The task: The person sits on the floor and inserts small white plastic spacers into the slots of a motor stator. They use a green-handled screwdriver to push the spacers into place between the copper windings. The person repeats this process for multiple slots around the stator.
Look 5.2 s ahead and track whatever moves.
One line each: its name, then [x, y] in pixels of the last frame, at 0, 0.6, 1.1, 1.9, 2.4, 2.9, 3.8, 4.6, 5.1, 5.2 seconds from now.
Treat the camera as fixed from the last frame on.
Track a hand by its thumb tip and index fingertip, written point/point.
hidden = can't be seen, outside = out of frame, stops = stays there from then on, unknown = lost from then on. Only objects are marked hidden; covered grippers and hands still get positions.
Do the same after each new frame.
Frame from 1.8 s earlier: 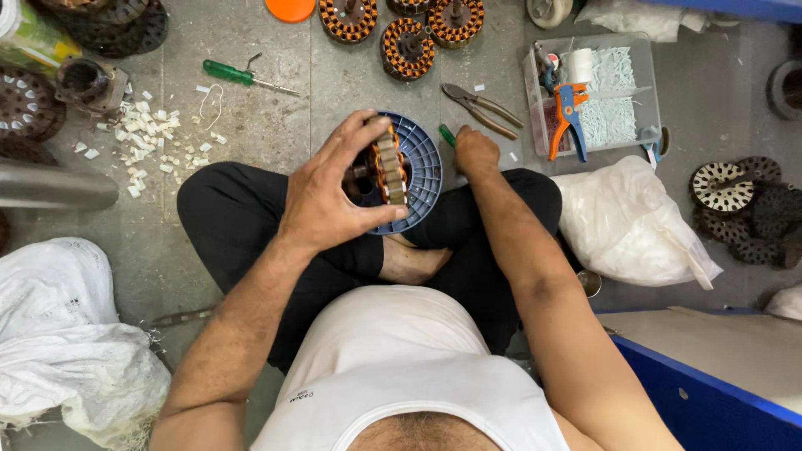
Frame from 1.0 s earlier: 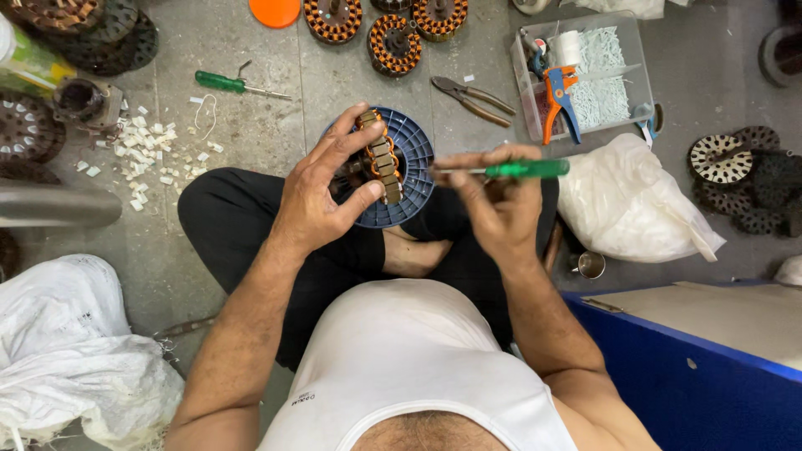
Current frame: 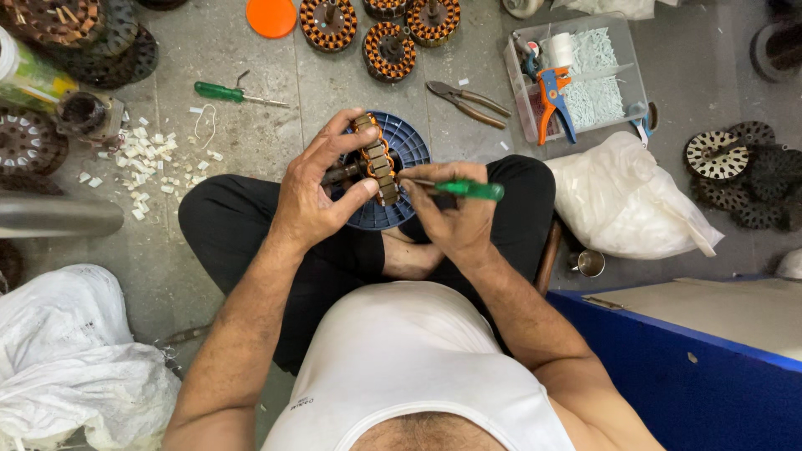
green-handled screwdriver: [456, 187] [463, 197] [449, 183] [447, 141] [438, 167] [454, 174] [468, 147] [446, 145] stops
small white plastic spacer: [464, 81] [464, 81] [464, 81] [464, 81] [464, 81] [464, 81] [464, 81] [459, 66] [456, 56] [454, 96]
left hand: [373, 189]/[373, 133] [367, 187]/[365, 136] [367, 192]/[364, 135] [372, 193]/[367, 133] [390, 200]/[363, 160] [391, 199]/[357, 183] [387, 199]/[359, 183] [344, 208]/[301, 166] [332, 201]/[313, 188] [367, 213]/[353, 201]
right hand: [409, 180]/[437, 169] [407, 185]/[434, 192] [404, 183]/[429, 167] [405, 159]/[424, 131] [402, 169]/[422, 148] [405, 168]/[430, 157] [417, 159]/[443, 135] [474, 84]/[483, 82] [462, 67]/[465, 64] [461, 107]/[468, 100]

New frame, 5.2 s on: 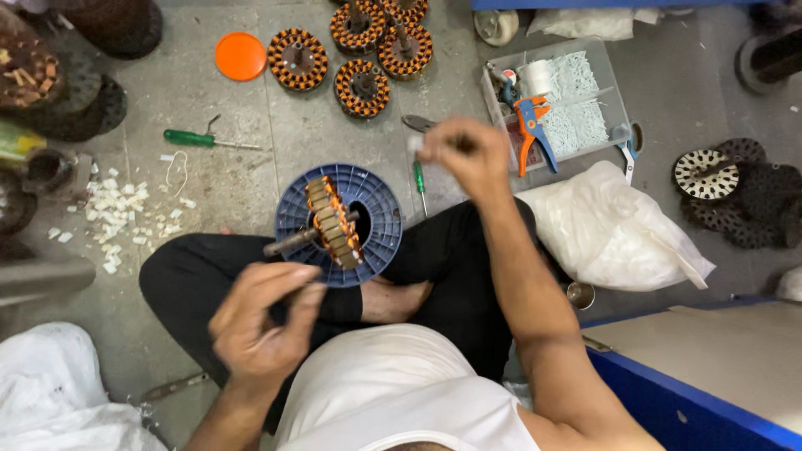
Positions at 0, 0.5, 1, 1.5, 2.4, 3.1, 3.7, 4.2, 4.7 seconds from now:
copper-wound motor stator: [333, 223] [333, 223] [342, 221] [357, 216] [355, 217] [355, 217] [352, 221] stops
small white plastic spacer: [415, 144] [379, 281] [378, 252] [378, 229] [371, 230] [368, 229] [368, 234] [367, 237] hidden
left hand: [320, 278]/[304, 270] [365, 295]/[367, 275] [335, 261]/[329, 247] [354, 249]/[343, 190] [350, 247]/[349, 197] [350, 249]/[347, 197] [345, 254]/[346, 199] [347, 259]/[344, 201] [340, 255]/[342, 201]
right hand: [425, 152]/[432, 145] [385, 290]/[387, 275] [386, 264]/[385, 249] [384, 245]/[386, 232] [378, 240]/[380, 234] [375, 243]/[374, 231] [368, 245]/[369, 232] [371, 244]/[370, 231] [365, 239]/[372, 226]

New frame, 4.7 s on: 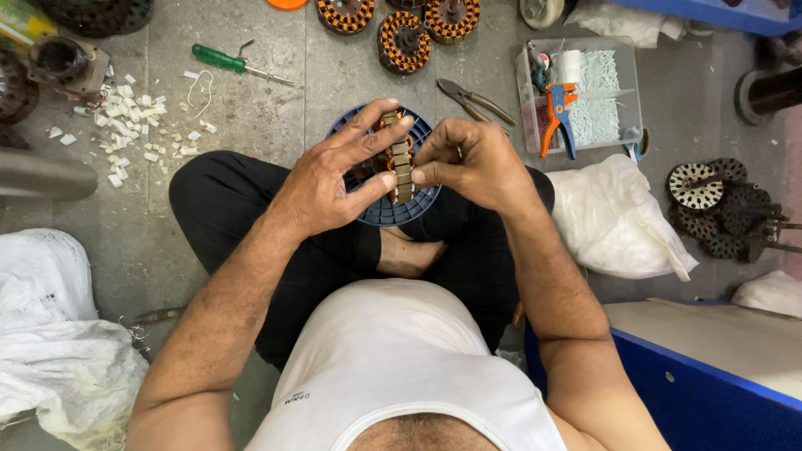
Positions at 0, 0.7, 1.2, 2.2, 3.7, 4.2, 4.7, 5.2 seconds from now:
copper-wound motor stator: [399, 157] [391, 151] [392, 144] [398, 142] [394, 141] [393, 143] stops
green-handled screwdriver: [452, 136] [452, 136] [433, 126] [539, 170] [507, 172] [489, 200] [503, 199] [478, 193]
left hand: [393, 184]/[408, 125] [389, 161]/[388, 91] [405, 203]/[399, 106] [396, 185]/[406, 107] [392, 178]/[407, 120] [393, 179]/[406, 120] [405, 195]/[394, 135] [406, 193]/[391, 171]
right hand: [416, 173]/[424, 161] [450, 151]/[456, 138] [440, 131]/[445, 119] [460, 176]/[499, 156] [442, 172]/[477, 159] [425, 180]/[457, 183] [445, 180]/[476, 176] [426, 172]/[454, 170]

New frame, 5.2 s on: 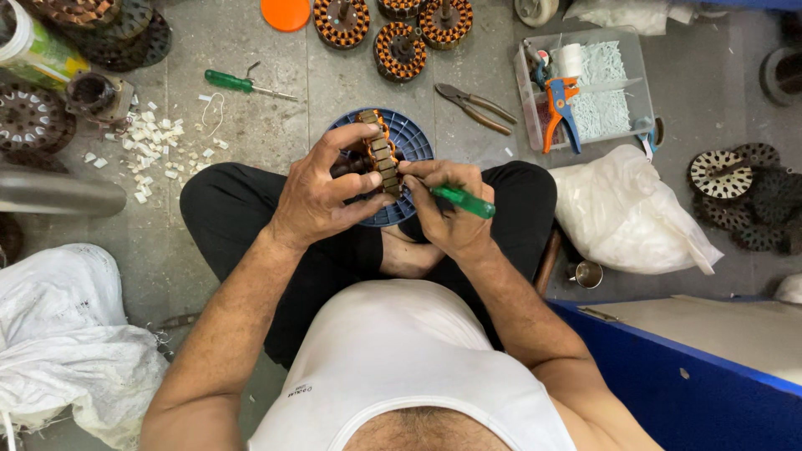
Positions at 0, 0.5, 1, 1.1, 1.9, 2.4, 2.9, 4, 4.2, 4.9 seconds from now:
green-handled screwdriver: [451, 195] [463, 177] [461, 189] [462, 191] [434, 133] stops
left hand: [392, 199]/[371, 177] [390, 199]/[369, 179] [391, 201]/[370, 183] [392, 200]/[370, 182] [400, 204]/[382, 122] [394, 211]/[370, 111] [330, 163]/[327, 120] [269, 145]/[276, 119] [270, 144]/[276, 118] [274, 135]/[279, 112]
right hand: [408, 177]/[434, 174] [416, 175]/[447, 157] [412, 178]/[443, 170] [412, 177]/[443, 172] [455, 151]/[460, 127] [650, 179]/[650, 171] [603, 184]/[607, 179] [634, 179]/[639, 182] [633, 186]/[638, 192] [672, 176]/[691, 170]

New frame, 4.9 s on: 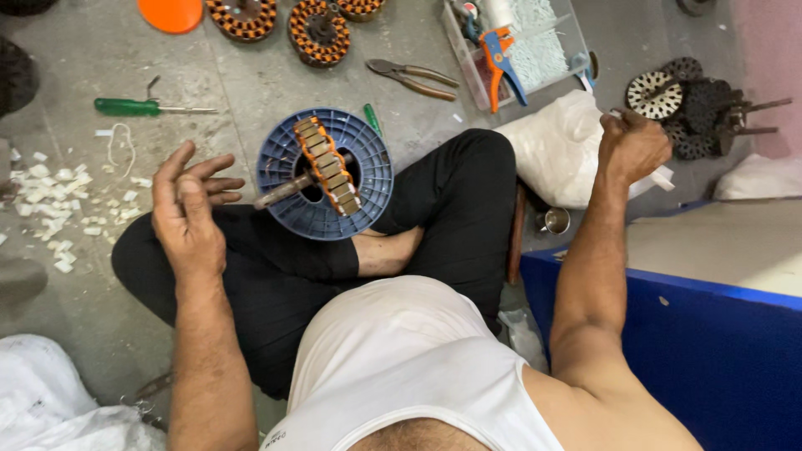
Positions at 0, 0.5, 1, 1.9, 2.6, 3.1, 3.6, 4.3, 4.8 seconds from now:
small white plastic spacer: hidden hidden hidden [362, 281] [349, 218] [339, 174] stops
handful of white plastic spacers: [614, 114] [432, 121] [404, 124] stops
left hand: [188, 178]/[188, 149] [181, 179]/[185, 153] [183, 174]/[185, 146] [358, 294]/[351, 276] [354, 271]/[347, 264] [314, 193]/[289, 139] [313, 192]/[296, 139] stops
right hand: [609, 121]/[625, 111] [437, 112]/[440, 111] [419, 108]/[423, 110] [372, 278]/[366, 266] [375, 259]/[364, 245] [351, 187]/[348, 168] [346, 183]/[345, 168] [347, 186]/[342, 170] [338, 178]/[336, 168]

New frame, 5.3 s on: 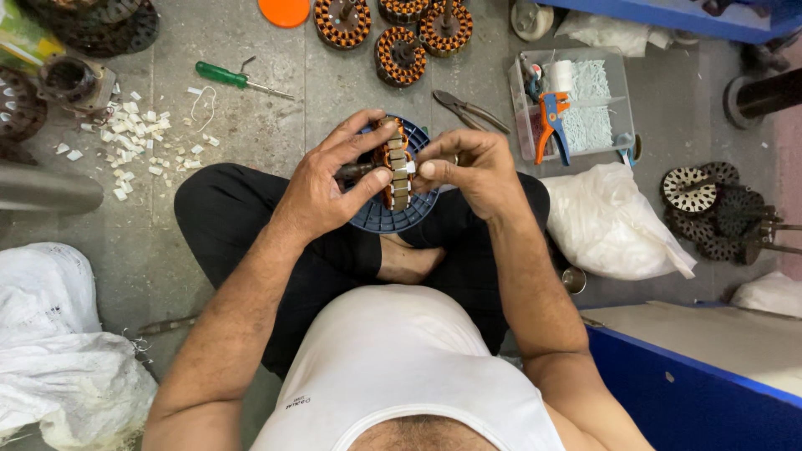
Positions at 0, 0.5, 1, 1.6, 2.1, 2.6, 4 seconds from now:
green-handled screwdriver: [432, 132] [432, 132] [432, 132] [432, 132] [450, 148] [468, 165] [439, 196]
left hand: [389, 177]/[391, 129] [389, 181]/[390, 130] [379, 173]/[384, 128] [385, 203]/[375, 113] [392, 215]/[382, 121] [394, 218]/[383, 126] [395, 199]/[387, 123]
right hand: [423, 168]/[422, 155] [411, 171]/[412, 162] [403, 163]/[411, 150] [436, 173]/[445, 160] [422, 156]/[432, 153] [442, 173]/[451, 163] [399, 184]/[416, 166]

